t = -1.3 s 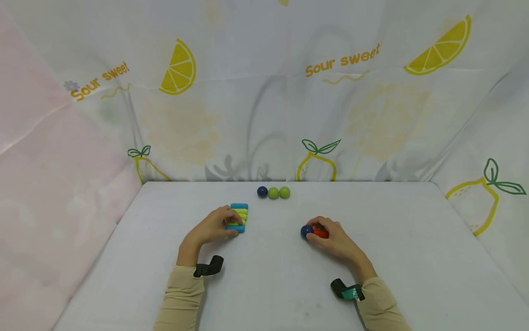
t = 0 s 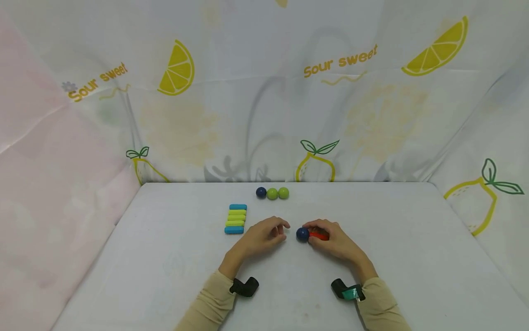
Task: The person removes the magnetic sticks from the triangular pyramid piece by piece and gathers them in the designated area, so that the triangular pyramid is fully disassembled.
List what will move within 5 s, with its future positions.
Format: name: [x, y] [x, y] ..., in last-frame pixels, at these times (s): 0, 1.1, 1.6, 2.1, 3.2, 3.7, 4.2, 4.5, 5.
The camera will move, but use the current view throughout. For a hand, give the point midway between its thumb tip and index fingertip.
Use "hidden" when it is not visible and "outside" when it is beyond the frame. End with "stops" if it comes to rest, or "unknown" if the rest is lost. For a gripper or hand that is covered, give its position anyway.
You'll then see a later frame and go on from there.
dark blue magnetic ball: [303, 234] [299, 237] [299, 236] [298, 236] [293, 199] stops
left hand: [283, 233] [296, 237] [296, 238] [295, 237] [289, 200] [292, 192] [292, 192] [291, 192] [287, 195]

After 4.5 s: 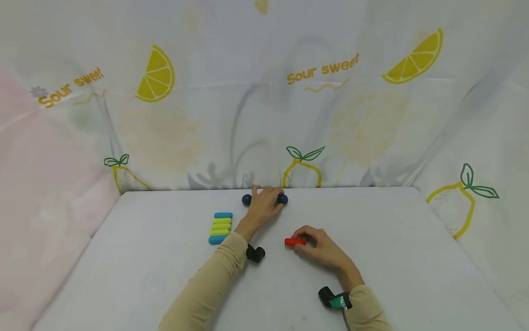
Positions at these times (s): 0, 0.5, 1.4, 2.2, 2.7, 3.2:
red magnetic stick: [294, 242] [295, 242] [292, 245] [277, 243] [242, 237] [218, 246]
left hand: [278, 198] [274, 201] [284, 248] [269, 245] [231, 242] [207, 250]

